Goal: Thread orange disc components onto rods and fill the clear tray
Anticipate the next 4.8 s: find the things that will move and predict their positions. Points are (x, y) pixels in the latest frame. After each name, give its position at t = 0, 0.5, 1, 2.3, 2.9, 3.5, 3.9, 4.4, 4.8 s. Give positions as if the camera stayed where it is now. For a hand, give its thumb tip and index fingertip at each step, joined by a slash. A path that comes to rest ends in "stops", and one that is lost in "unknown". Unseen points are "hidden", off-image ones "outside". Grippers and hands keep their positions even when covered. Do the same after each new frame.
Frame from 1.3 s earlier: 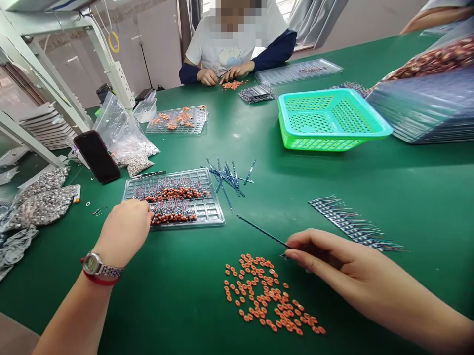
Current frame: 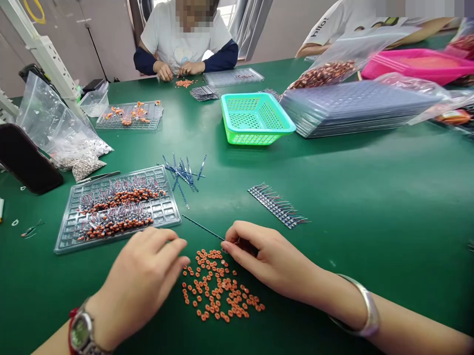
thin dark blue rod: (204, 228) (203, 228) (203, 228) (206, 223) (219, 208) (204, 233) (211, 236) (197, 228) (204, 226)
left hand: (183, 256)/(186, 246) (212, 287)/(210, 254) (213, 289)/(209, 255) (220, 262)/(219, 256) (176, 246)/(178, 250) (157, 222)/(151, 204) (192, 236)/(195, 243) (170, 222)/(165, 202) (172, 225)/(172, 208)
right hand: (226, 241)/(234, 254) (224, 242)/(231, 257) (223, 243)/(232, 258) (224, 242)/(239, 250) (242, 234)/(232, 234) (228, 238)/(233, 247) (230, 243)/(232, 249) (220, 244)/(231, 259) (220, 246)/(234, 262)

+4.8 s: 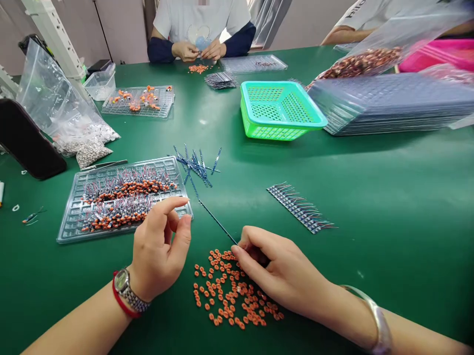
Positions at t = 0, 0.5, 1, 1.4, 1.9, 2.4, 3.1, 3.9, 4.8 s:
thin dark blue rod: (218, 223) (219, 223) (219, 227) (215, 234) (218, 228) (226, 243) hidden hidden hidden
circuit board strip with wires: (296, 208) (296, 208) (296, 208) (296, 208) (296, 208) (296, 208) (296, 208) (288, 219) hidden
left hand: (186, 221)/(188, 202) (184, 224)/(191, 208) (185, 224)/(193, 208) (186, 227)/(196, 210) (230, 266)/(232, 265) (221, 267)/(219, 271) (116, 217)/(116, 229) (208, 246)/(201, 244) (198, 233)/(200, 234)
right hand: (237, 246)/(252, 264) (234, 247)/(252, 266) (233, 248)/(249, 267) (229, 253)/(248, 271) (239, 254)/(246, 268) (234, 259)/(242, 267) (279, 184)/(276, 177) (296, 220)/(293, 209) unknown

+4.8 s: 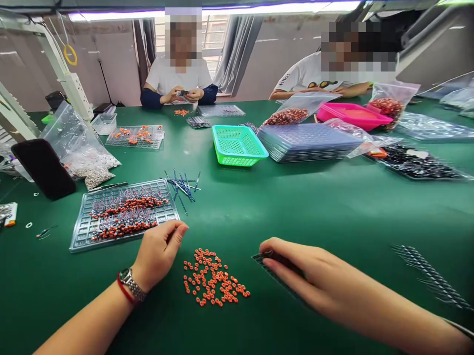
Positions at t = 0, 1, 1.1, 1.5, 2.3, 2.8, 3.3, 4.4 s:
circuit board strip with wires: hidden (300, 323) (300, 325) (297, 322) (293, 319) (291, 315) (290, 311) hidden

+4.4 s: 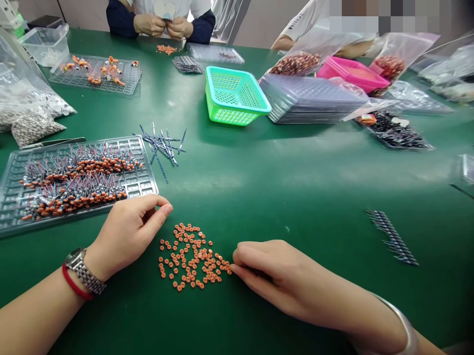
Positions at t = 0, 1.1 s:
left hand: (170, 210)/(170, 214) (235, 309)/(232, 308)
right hand: (234, 264)/(255, 285) (248, 306)/(251, 310)

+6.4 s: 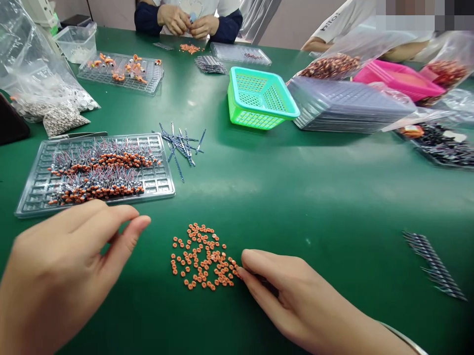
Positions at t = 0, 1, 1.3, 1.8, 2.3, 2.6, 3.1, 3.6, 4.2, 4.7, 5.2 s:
circuit board strip with wires: hidden (260, 333) (296, 293) (284, 285) (286, 302) (285, 304) (289, 305) (286, 312) (282, 315) (277, 323) (270, 333)
left hand: (141, 236)/(144, 228) (241, 330)/(237, 334) (108, 204)/(111, 211) (85, 190)/(83, 195) (88, 189)/(82, 188) (83, 180)/(79, 182) (85, 182)/(82, 179) (85, 183)/(82, 178) (85, 183)/(82, 176) (108, 203)/(109, 189) (232, 314)/(236, 303)
right hand: (242, 270)/(270, 295) (262, 336)/(254, 321) (268, 240)/(267, 269) (261, 245)/(254, 254) (247, 267)/(268, 285) (248, 272)/(270, 289) (249, 267)/(273, 287) (248, 265)/(278, 287) (247, 268)/(278, 289) (245, 276)/(270, 304) (242, 295)/(261, 315)

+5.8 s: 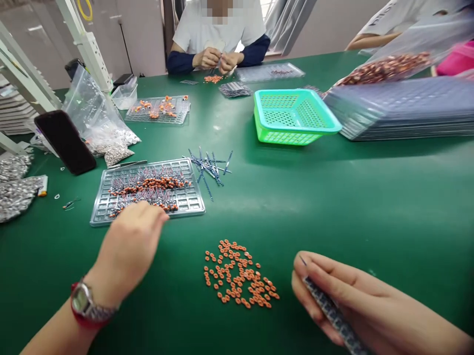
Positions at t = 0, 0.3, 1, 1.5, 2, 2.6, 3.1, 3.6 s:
circuit board strip with wires: (333, 316) (332, 303) (327, 324) (323, 322) (326, 325) (320, 325) (313, 333) (311, 335)
left hand: (166, 220)/(165, 225) (143, 204)/(139, 207) (148, 198)/(143, 197) (149, 200)/(146, 198) stops
right hand: (295, 262)/(304, 295) (300, 257)/(293, 263) (288, 284)/(316, 310) (285, 283)/(315, 308) (286, 282)/(320, 309) (282, 283)/(318, 310) (283, 285)/(319, 315) (283, 285)/(313, 316)

